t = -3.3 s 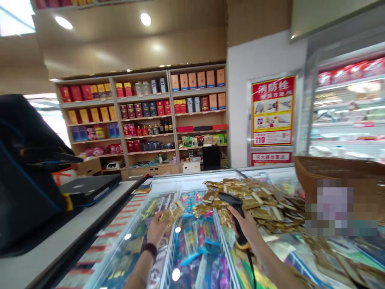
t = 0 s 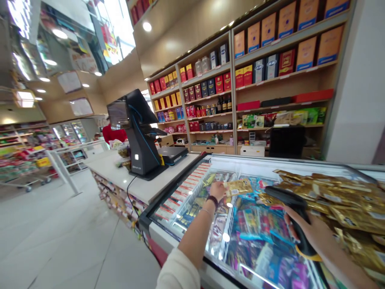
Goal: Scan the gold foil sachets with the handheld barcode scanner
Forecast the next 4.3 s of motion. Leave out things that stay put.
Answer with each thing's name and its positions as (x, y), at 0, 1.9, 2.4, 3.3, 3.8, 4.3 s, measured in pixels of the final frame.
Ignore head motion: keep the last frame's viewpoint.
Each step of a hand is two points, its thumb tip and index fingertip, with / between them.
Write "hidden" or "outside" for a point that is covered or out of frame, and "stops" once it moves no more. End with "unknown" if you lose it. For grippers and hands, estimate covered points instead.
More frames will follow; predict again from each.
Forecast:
black handheld barcode scanner: hidden outside outside hidden hidden (260, 219)
gold foil sachet: (238, 188) (304, 196) (277, 199) hidden hidden hidden
left hand: (232, 186)/(226, 186) (310, 192)/(294, 188) (345, 201)/(330, 187) unknown

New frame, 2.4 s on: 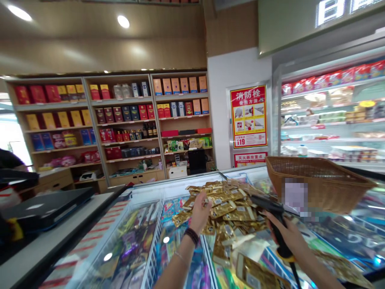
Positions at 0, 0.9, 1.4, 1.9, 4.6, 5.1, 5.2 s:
black handheld barcode scanner: (273, 214) hidden hidden (158, 253) (157, 225) (77, 258) (70, 260)
gold foil sachet: hidden hidden hidden hidden (182, 213) (140, 234) (130, 233)
right hand: (262, 212)/(269, 226) (188, 213)/(195, 216) (177, 217)/(179, 226) (204, 213)/(205, 216) (193, 208)/(196, 208) (147, 229)/(156, 228) (140, 232)/(147, 226)

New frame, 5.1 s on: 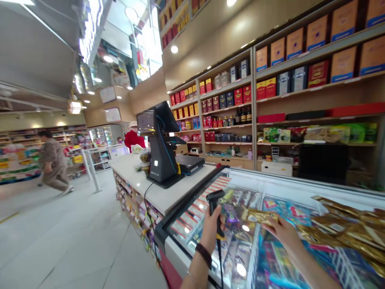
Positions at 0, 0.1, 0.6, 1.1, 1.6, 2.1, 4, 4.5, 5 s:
black handheld barcode scanner: (214, 202) (211, 201) (211, 199) (254, 195) (263, 208) (268, 211) (223, 198) (200, 197) (210, 199)
gold foil sachet: (260, 217) (249, 209) (232, 197) (232, 197) (232, 197) (232, 197) (232, 197) (232, 197) hidden
gold foil sachet: hidden hidden hidden hidden (311, 229) hidden (269, 218) (233, 199) (234, 199)
gold foil sachet: hidden hidden hidden hidden (313, 258) (313, 258) (313, 258) (305, 250) (298, 243)
left hand: (222, 203)/(217, 209) (218, 202)/(214, 207) (219, 201)/(214, 207) (267, 200)/(255, 204) (278, 215)/(267, 218) (283, 218)/(272, 223) (231, 200)/(226, 206) (207, 198)/(203, 205) (217, 201)/(211, 206)
right hand: (262, 215)/(272, 220) (253, 212)/(259, 211) (301, 217)/(294, 211) (339, 248)/(324, 237) (308, 236)/(302, 214) unknown

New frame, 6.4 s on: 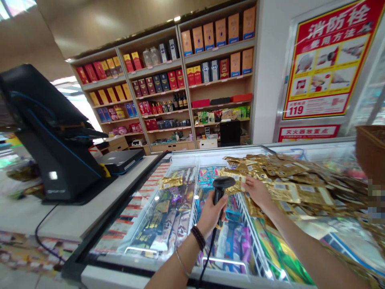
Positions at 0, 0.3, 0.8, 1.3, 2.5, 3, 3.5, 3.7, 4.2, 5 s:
black handheld barcode scanner: (221, 189) (220, 188) (216, 187) (218, 189) (196, 189) (131, 202) (126, 203) (135, 192) (203, 178) (224, 191)
gold foil sachet: (233, 181) (233, 182) (233, 182) (236, 182) (231, 180) (194, 186) (155, 193) stops
gold foil sachet: hidden hidden hidden hidden hidden hidden hidden hidden (261, 191) (235, 176)
left hand: (230, 194)/(222, 198) (227, 192)/(221, 197) (225, 192)/(218, 196) (224, 196)/(219, 197) (202, 192)/(199, 196) (135, 202)/(139, 207) (133, 203)/(134, 209) (145, 193)/(143, 200) (212, 182)/(206, 186) (231, 198)/(224, 201)

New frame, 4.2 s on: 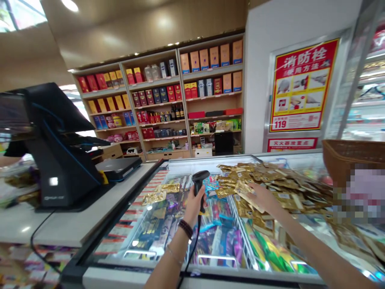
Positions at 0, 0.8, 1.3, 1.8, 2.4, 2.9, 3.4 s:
black handheld barcode scanner: (199, 181) (217, 193) (215, 193) (215, 192) (201, 188) (146, 191) (146, 194)
gold foil sachet: (248, 193) (226, 180) (225, 183) (226, 184) (220, 186) (170, 191) (163, 191)
left hand: (207, 184)/(202, 189) (222, 198)/(217, 203) (221, 197)/(216, 202) (222, 198)/(216, 202) (206, 190)/(204, 196) (151, 190)/(151, 196) (152, 193)/(152, 200)
right hand: (245, 194)/(245, 190) (229, 189)/(229, 183) (228, 186)/(228, 186) (227, 187)/(229, 188) (222, 187)/(224, 187) (179, 189)/(176, 183) unknown

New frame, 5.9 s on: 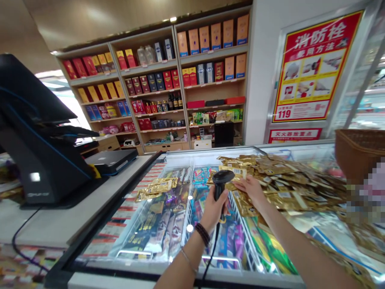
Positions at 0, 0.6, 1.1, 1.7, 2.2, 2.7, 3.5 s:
black handheld barcode scanner: (221, 182) (222, 183) (195, 180) (123, 196) (146, 186) (206, 176) (215, 184)
gold foil sachet: (232, 176) (232, 178) (196, 184) (150, 191) (159, 187) stops
gold foil sachet: hidden hidden hidden hidden hidden (227, 186) (236, 179)
left hand: (230, 188)/(223, 193) (230, 190)/(225, 193) (201, 182)/(198, 187) (129, 195)/(132, 201) (155, 186)/(152, 194) (214, 177)/(209, 183) (223, 185)/(218, 192)

